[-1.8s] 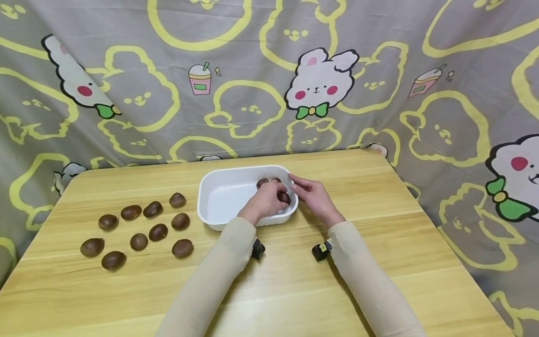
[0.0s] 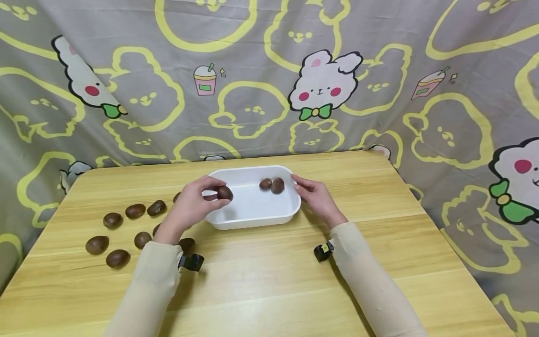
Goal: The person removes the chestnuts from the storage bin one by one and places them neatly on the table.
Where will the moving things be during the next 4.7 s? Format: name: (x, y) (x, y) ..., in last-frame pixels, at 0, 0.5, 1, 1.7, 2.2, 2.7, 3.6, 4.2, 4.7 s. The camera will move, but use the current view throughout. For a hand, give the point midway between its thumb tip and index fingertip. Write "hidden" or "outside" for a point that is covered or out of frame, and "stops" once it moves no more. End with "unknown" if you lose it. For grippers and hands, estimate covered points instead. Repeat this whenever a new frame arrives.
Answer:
brown chestnut: (225, 195) (212, 201) (188, 209) (136, 231) (107, 240) (88, 261) (94, 268) (92, 273) (92, 273)
left hand: (228, 194) (214, 201) (190, 208) (138, 229) (106, 239) (85, 261) (93, 263) (106, 220) (190, 183)

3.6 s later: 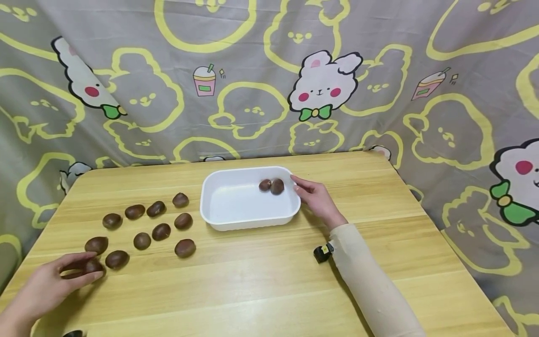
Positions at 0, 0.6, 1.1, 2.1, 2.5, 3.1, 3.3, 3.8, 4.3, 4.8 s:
brown chestnut: (265, 185) (265, 185) (265, 185) (265, 185) (265, 185) (267, 183) (267, 185) (265, 189) (262, 180) (241, 177)
left hand: (93, 264) (105, 221) (189, 184) (264, 180) (265, 175) (267, 186) (268, 187) (263, 192) (264, 183) (242, 181)

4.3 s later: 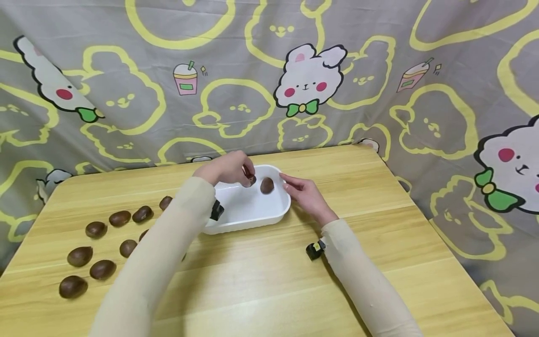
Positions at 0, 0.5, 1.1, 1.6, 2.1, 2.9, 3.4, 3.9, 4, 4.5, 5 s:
brown chestnut: (250, 179) (226, 178) (189, 214) (160, 247) (142, 262) (152, 260) stops
left hand: (251, 182) (228, 181) (191, 216) (164, 246) (145, 261) (155, 262) (155, 263) (135, 246) (134, 237) (174, 195) (225, 171)

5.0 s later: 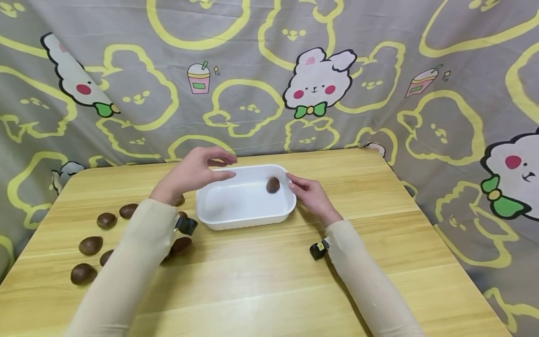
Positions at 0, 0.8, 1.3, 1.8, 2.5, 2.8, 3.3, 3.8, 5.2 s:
brown chestnut: (273, 185) (273, 185) (274, 185) (273, 191) (271, 193) (268, 188) (254, 178) (229, 189) (141, 260)
left hand: (235, 169) (271, 175) (275, 188) (276, 191) (274, 193) (271, 187) (257, 176) (229, 185) (142, 254)

